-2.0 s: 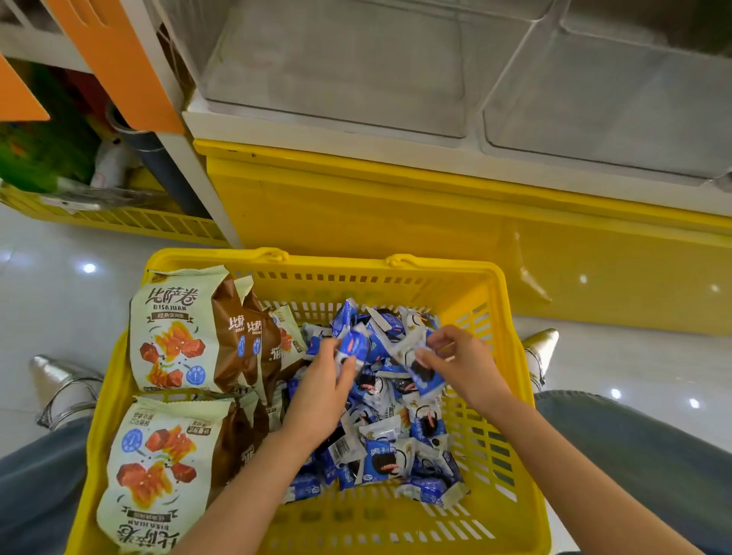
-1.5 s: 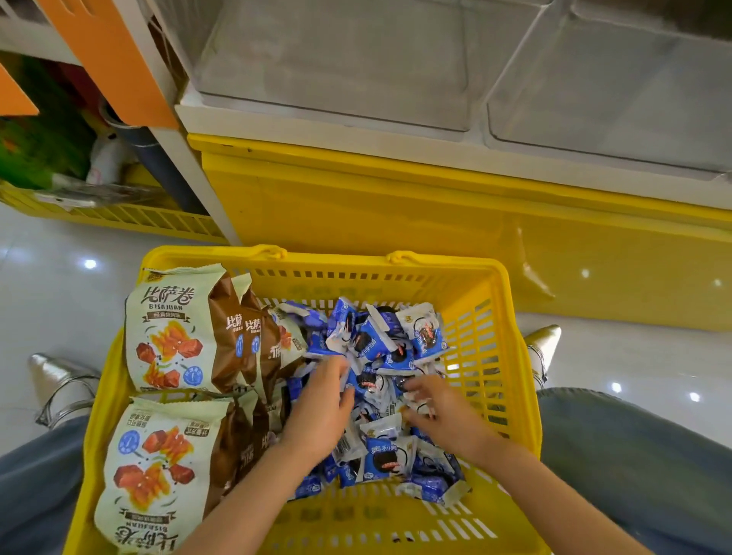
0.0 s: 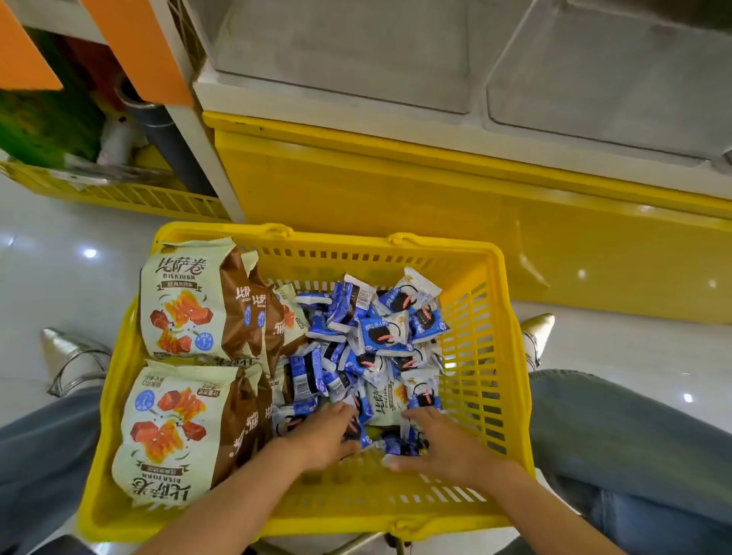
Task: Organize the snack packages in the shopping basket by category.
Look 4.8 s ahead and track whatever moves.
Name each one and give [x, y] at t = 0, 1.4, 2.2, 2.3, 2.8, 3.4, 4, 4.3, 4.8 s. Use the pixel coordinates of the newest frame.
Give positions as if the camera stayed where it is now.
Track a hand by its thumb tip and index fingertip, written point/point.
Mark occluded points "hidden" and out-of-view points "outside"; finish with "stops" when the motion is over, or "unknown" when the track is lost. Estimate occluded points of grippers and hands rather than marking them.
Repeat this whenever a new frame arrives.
cream and brown pizza roll snack bag: [389, 403] [389, 403] [383, 401] [386, 401] [386, 415] [359, 406] [261, 438] [280, 404] [243, 413]
left hand: [363, 438]/[361, 403] [342, 287]/[328, 266] [127, 354]/[140, 361] [124, 354]/[139, 361] [122, 354]/[135, 354] [337, 399]/[320, 359] [217, 377]/[221, 355] [188, 402]/[171, 369] [147, 404]/[112, 384]
right hand: [385, 459]/[395, 404] [390, 285]/[412, 260] [385, 401]/[389, 358] [390, 394]/[392, 360] [394, 388]/[398, 397] [382, 393]/[386, 402] [275, 445]/[292, 374] [273, 400]/[298, 363] [247, 408]/[277, 365]

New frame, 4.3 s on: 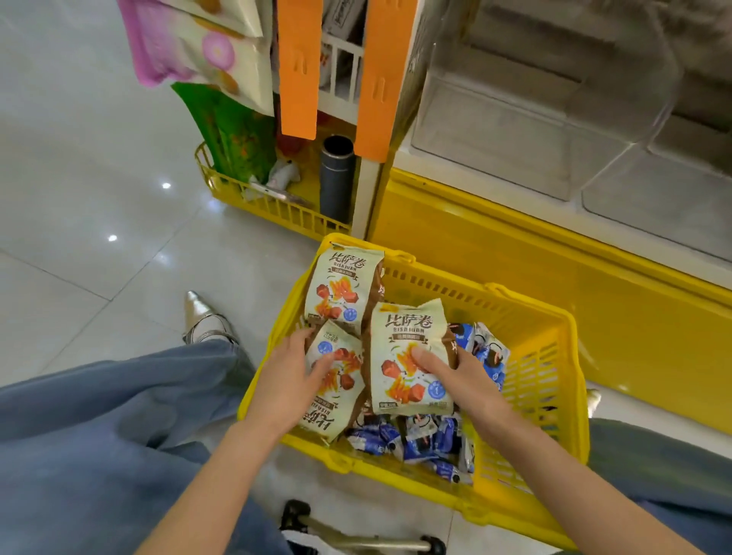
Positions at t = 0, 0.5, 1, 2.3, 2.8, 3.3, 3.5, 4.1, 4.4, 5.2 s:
cream and brown pizza roll snack bag: [409, 358] [396, 349] [343, 268] [329, 272] stops
small blue cookie packet: hidden hidden hidden hidden hidden [380, 379] [379, 379] [417, 361] [375, 342] [448, 399]
left hand: [330, 349]/[316, 326] [302, 343]/[278, 325] [300, 321]/[283, 303] [462, 366]/[454, 368] [403, 397]/[394, 370] [380, 414]/[375, 393] [382, 406]/[382, 392] [428, 346]/[427, 342] [387, 340]/[388, 320] [458, 413]/[452, 388]
right hand: [409, 351]/[412, 343] [404, 343]/[407, 335] [348, 261]/[391, 266] [450, 390]/[467, 372] [453, 411]/[455, 386] [376, 384]/[395, 376] [379, 384]/[390, 380] [421, 413]/[416, 399] [364, 446]/[364, 424] [486, 399]/[490, 381]

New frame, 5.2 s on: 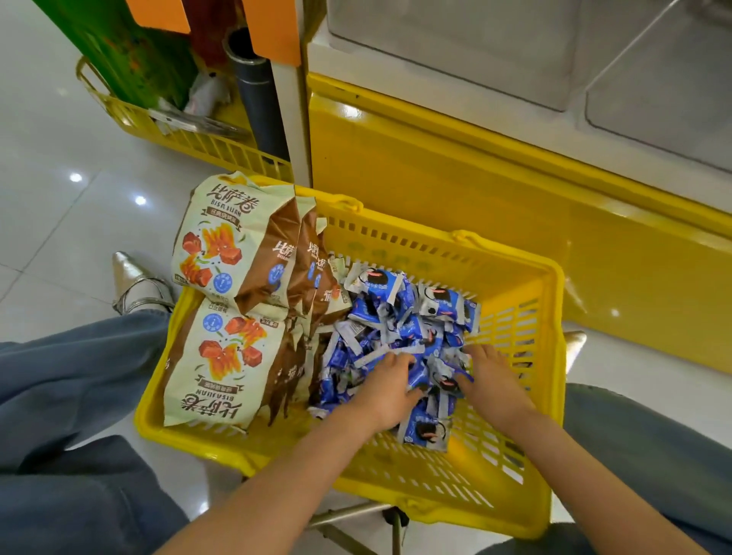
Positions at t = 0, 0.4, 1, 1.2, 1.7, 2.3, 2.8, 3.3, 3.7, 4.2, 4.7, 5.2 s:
small blue cookie packet: hidden hidden hidden [348, 349] [269, 337] [218, 313] [274, 347] [414, 380] hidden hidden hidden hidden
left hand: [420, 385]/[415, 354] [226, 317]/[238, 297] [171, 313]/[190, 307] [169, 315]/[182, 304] [291, 352]/[282, 327] [237, 322]/[230, 295] [290, 357]/[281, 330] [412, 393]/[413, 366] [388, 280]/[377, 266] [415, 293]/[387, 273] [416, 335]/[413, 324] [392, 399]/[401, 376]
right hand: [454, 365]/[461, 342] [350, 348]/[344, 326] [342, 345]/[329, 334] [344, 350]/[342, 342] [283, 302]/[274, 320] [321, 388]/[328, 360] [336, 370]/[346, 355] [448, 374]/[444, 361] [436, 296]/[445, 287] [416, 315]/[443, 295] [401, 364]/[413, 320] [437, 399]/[451, 382]

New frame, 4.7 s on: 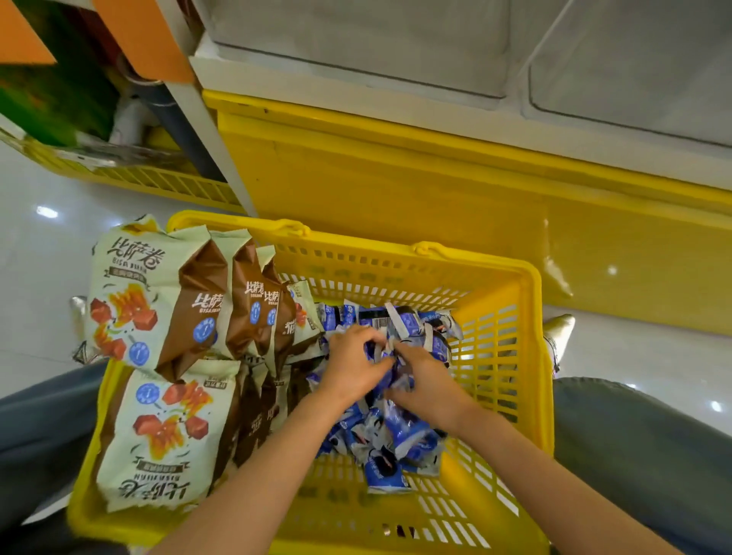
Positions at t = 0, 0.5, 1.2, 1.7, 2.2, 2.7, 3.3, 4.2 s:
bunch of blue cookie packets: hidden hidden [400, 330] [393, 339] [361, 385] [339, 436] [339, 414] [318, 401]
left hand: [392, 354]/[388, 341] [371, 432]/[379, 403] [406, 311]/[378, 296] [406, 316]/[395, 318] [381, 370]/[378, 357] [347, 430]/[348, 400] [333, 408]/[325, 377] [319, 392]/[303, 368]
right hand: [378, 389]/[387, 336] [421, 422]/[435, 398] [394, 346]/[420, 319] [392, 360]/[405, 334] [365, 423]/[367, 382] [382, 393]/[404, 350] [362, 434]/[381, 385] [340, 459]/[362, 385]

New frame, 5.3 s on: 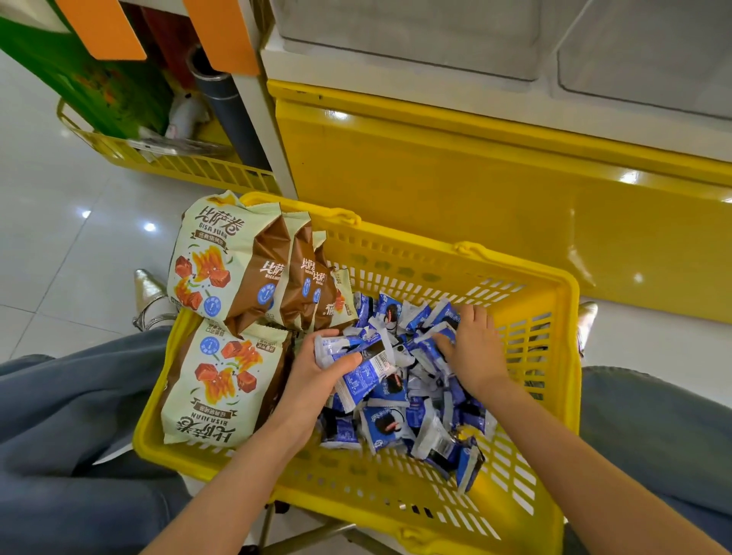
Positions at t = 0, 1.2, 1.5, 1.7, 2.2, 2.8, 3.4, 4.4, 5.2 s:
bunch of blue cookie packets: [359, 366] [426, 313] [407, 313] [406, 316] [406, 316] [406, 316] hidden hidden hidden
small blue cookie packet: hidden hidden hidden hidden hidden [425, 419] [502, 310] [485, 311] [485, 311]
left hand: [357, 351]/[342, 329] [428, 297]/[402, 280] [400, 338]/[392, 315] [358, 394]/[353, 357] [344, 407]/[352, 378] [364, 413]/[356, 366] [460, 318]/[438, 289] [168, 352]/[190, 355] [147, 360]/[142, 345]
right hand: [434, 327]/[454, 303] [475, 320]/[483, 303] [444, 356]/[444, 331] [419, 398]/[426, 356] [430, 475]/[413, 398] [418, 439]/[414, 395] [478, 307]/[517, 285] [347, 371]/[349, 333] [339, 394]/[353, 361]

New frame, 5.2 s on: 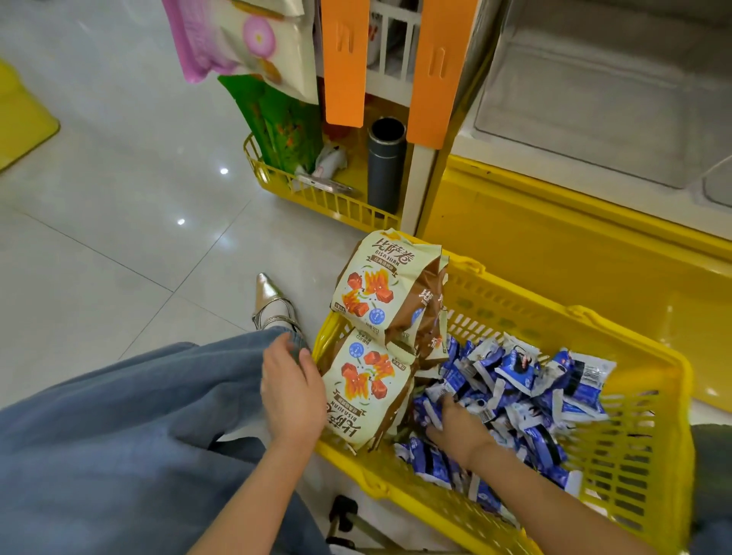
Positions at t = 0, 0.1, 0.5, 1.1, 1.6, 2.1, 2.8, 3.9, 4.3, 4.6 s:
small blue cookie packet: hidden hidden hidden [429, 455] [420, 454] [413, 449] [441, 438] hidden hidden hidden
left hand: [302, 347]/[293, 335] [311, 350]/[299, 332] [489, 437]/[470, 382] [515, 467]/[518, 431] [331, 350]/[312, 326] [309, 347]/[322, 370] [361, 359]/[370, 350] [534, 459]/[530, 423] [360, 336]/[365, 316] [333, 323]/[333, 312]
right hand: [425, 424]/[439, 397] [440, 420]/[453, 397] [475, 431]/[473, 392] [533, 420]/[541, 392] [402, 451]/[420, 422] [399, 450]/[403, 435] [437, 423]/[443, 435] [554, 438]/[552, 419] [453, 386]/[450, 360] [452, 365]/[451, 323]

